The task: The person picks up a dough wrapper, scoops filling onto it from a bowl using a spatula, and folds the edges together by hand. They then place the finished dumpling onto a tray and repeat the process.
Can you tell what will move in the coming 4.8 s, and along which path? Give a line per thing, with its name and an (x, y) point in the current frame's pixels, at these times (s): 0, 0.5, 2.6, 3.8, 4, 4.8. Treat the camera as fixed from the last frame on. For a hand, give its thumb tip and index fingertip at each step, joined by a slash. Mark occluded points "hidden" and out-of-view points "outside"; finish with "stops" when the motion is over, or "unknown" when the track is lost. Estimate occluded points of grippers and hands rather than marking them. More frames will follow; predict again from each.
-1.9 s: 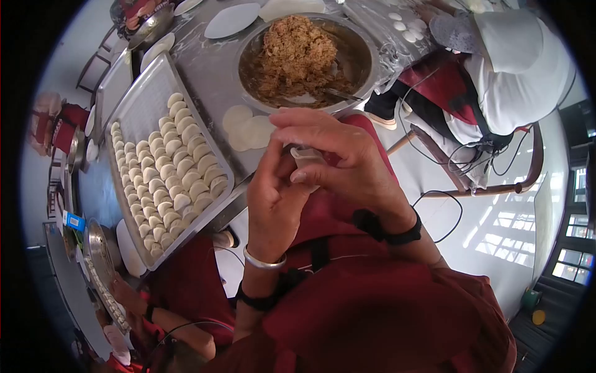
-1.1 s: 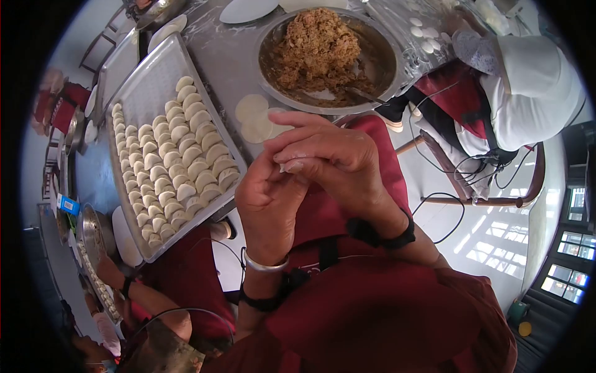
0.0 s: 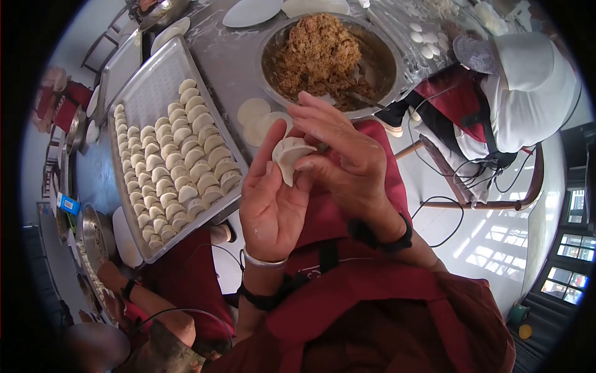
crescent-shaped dumpling: (291, 157) (300, 161) hidden (262, 169) (272, 174) (311, 196)
left hand: (272, 163)/(281, 124) (288, 165)/(297, 125) (315, 152)/(347, 150) (263, 179)/(277, 159) (272, 185)/(285, 162) (325, 215)/(328, 193)
right hand: (297, 165)/(296, 127) (306, 160)/(306, 141) (369, 149)/(363, 131) (264, 170)/(248, 146) (273, 172)/(257, 149) (318, 197)/(305, 165)

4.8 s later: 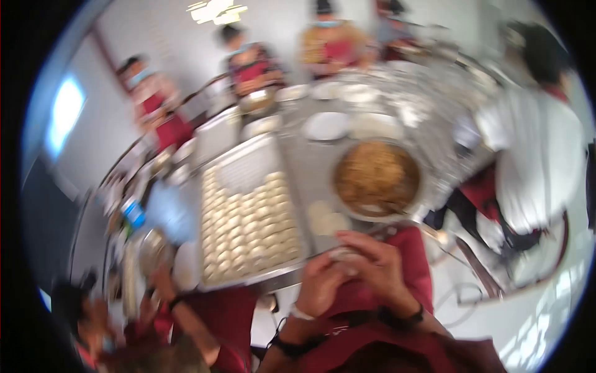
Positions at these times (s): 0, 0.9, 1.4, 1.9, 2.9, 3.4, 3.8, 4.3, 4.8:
crescent-shaped dumpling: (344, 256) (365, 250) (367, 257) (364, 250) (360, 249) (359, 248) (356, 247) (338, 239) (262, 192)
left hand: (349, 268)/(354, 258) (360, 255)/(367, 240) (362, 258)/(369, 249) (359, 257)/(362, 238) (339, 241)/(362, 235) (341, 239)/(360, 232) (337, 236)/(359, 230) (339, 239)/(346, 227) (260, 192)/(262, 184)
right hand: (347, 257)/(343, 238) (363, 258)/(363, 238) (361, 257)/(360, 246) (360, 260)/(358, 240) (354, 257)/(351, 240) (354, 254)/(356, 230) (353, 254)/(359, 230) (371, 243)/(369, 230) (368, 261)/(365, 252)

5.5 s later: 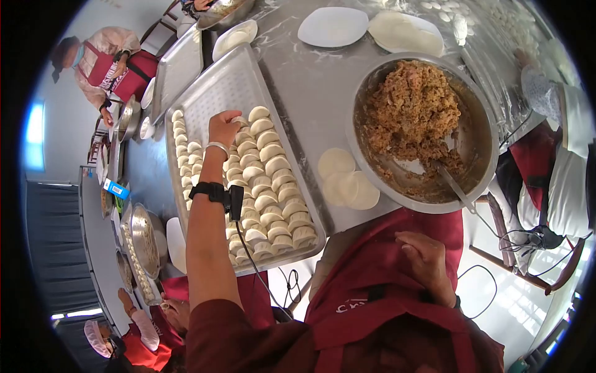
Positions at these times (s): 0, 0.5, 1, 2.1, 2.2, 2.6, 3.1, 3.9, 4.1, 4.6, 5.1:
round dough wrapper: (339, 188) (339, 188) (339, 188) (339, 188) (344, 192) (341, 198) (329, 205) (397, 286) (402, 289) (397, 280) (396, 275)
flat metal spatula: (454, 186) (454, 186) (454, 186) (454, 186) (454, 186) (454, 186) (454, 186) (454, 186) (454, 186) (450, 184) (448, 169)
left hand: (238, 123)/(240, 113) (238, 122)/(240, 113) (243, 119)/(243, 104) (351, 184)/(352, 178) (350, 182)/(350, 179) (335, 199)/(335, 196) (329, 209)/(333, 204) (389, 274)/(405, 251) (398, 276)/(417, 268) (398, 280)/(410, 265) (398, 276)/(409, 262)
right hand: (404, 247)/(402, 237) (403, 247)/(402, 237) (403, 254)/(404, 243) (412, 277)/(414, 269) (411, 277)/(413, 269) (408, 277)/(409, 268) (405, 277)/(404, 269) (412, 286)/(407, 278) (412, 288)/(411, 277) (462, 217)/(468, 205) (454, 194)/(453, 186)

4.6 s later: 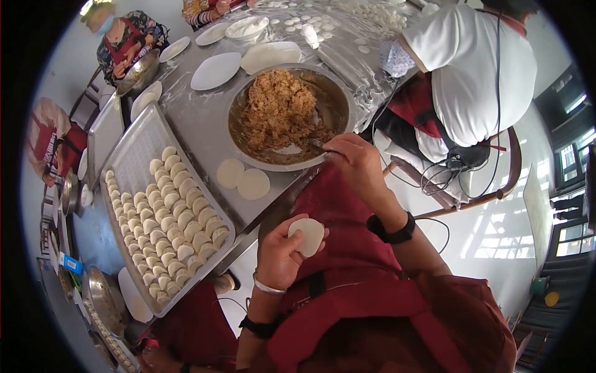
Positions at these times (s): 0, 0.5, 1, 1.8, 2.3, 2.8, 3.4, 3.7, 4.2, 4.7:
round dough wrapper: (306, 237) (307, 235) (305, 236) (307, 235) (260, 176) (265, 182) (270, 189) (269, 192) (267, 194) (274, 194)
flat metal spatula: (319, 145) (313, 134) (310, 134) (297, 114) (291, 155) (299, 179) (303, 188) (308, 185) (315, 180) (322, 143)
left hand: (300, 230)/(309, 216) (301, 228)/(309, 216) (300, 230)/(308, 218) (299, 228)/(310, 218) (219, 179)/(252, 159) (216, 191)/(255, 164) (229, 193)/(259, 172) (229, 195)/(259, 174) (230, 198)/(258, 177) (240, 194)/(267, 176)
right hand: (330, 156)/(328, 143) (315, 143)/(309, 136) (321, 142)/(307, 136) (313, 133)/(303, 123) (328, 171)/(318, 161) (332, 173)/(319, 171) (334, 175)/(323, 174) (339, 172)/(328, 172) (348, 166)/(337, 165) (329, 146)/(328, 136)

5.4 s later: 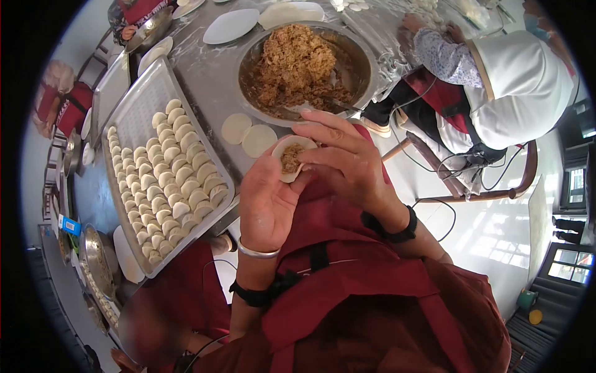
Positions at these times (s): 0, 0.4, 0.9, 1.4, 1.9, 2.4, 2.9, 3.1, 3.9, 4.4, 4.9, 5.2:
round dough wrapper: (292, 158) (289, 156) (287, 146) (295, 151) (298, 155) (303, 163) (305, 166) (305, 172) (312, 166) (315, 173) (328, 176) (334, 189)
left hand: (265, 159)/(286, 137) (292, 161)/(289, 135) (274, 159)/(271, 133) (289, 164)/(287, 138) (290, 162)/(286, 138) (299, 167)/(296, 144) (300, 171)/(301, 141) (310, 172)/(302, 138) (310, 171)/(302, 142) (319, 172)/(310, 140) (327, 182)/(318, 140) (332, 182)/(319, 143)
right hand: (310, 166)/(306, 154) (298, 154)/(294, 139) (299, 157)/(302, 134) (309, 154)/(308, 140) (305, 160)/(308, 144) (309, 168)/(309, 144) (312, 171)/(311, 154) (314, 170)/(311, 151) (318, 166)/(319, 151) (315, 172)/(316, 156) (316, 190)/(310, 160) (323, 182)/(323, 173)

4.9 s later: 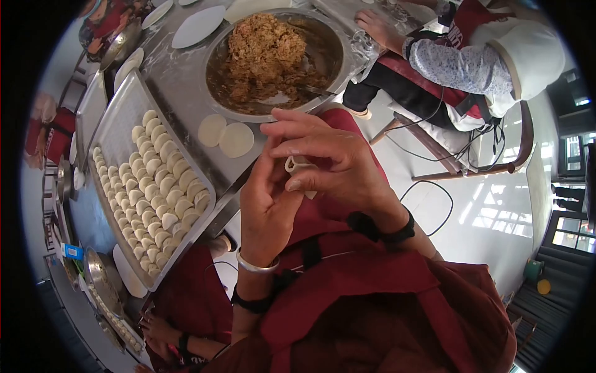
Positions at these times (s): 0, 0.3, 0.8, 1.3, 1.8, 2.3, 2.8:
round dough wrapper: (300, 172) (308, 185) (292, 176) (295, 185) (291, 192) (272, 203) (289, 224)
left hand: (300, 178)/(287, 133) (304, 178)/(287, 136) (307, 175)/(290, 137) (272, 196)/(289, 145) (255, 194)/(279, 145) (246, 212)/(260, 148) (264, 231)/(274, 159)
right hand: (288, 188)/(277, 157) (295, 179)/(292, 169) (299, 186)/(287, 161) (298, 204)/(277, 157) (273, 214)/(268, 150) (285, 217)/(284, 182) (302, 221)/(301, 195)

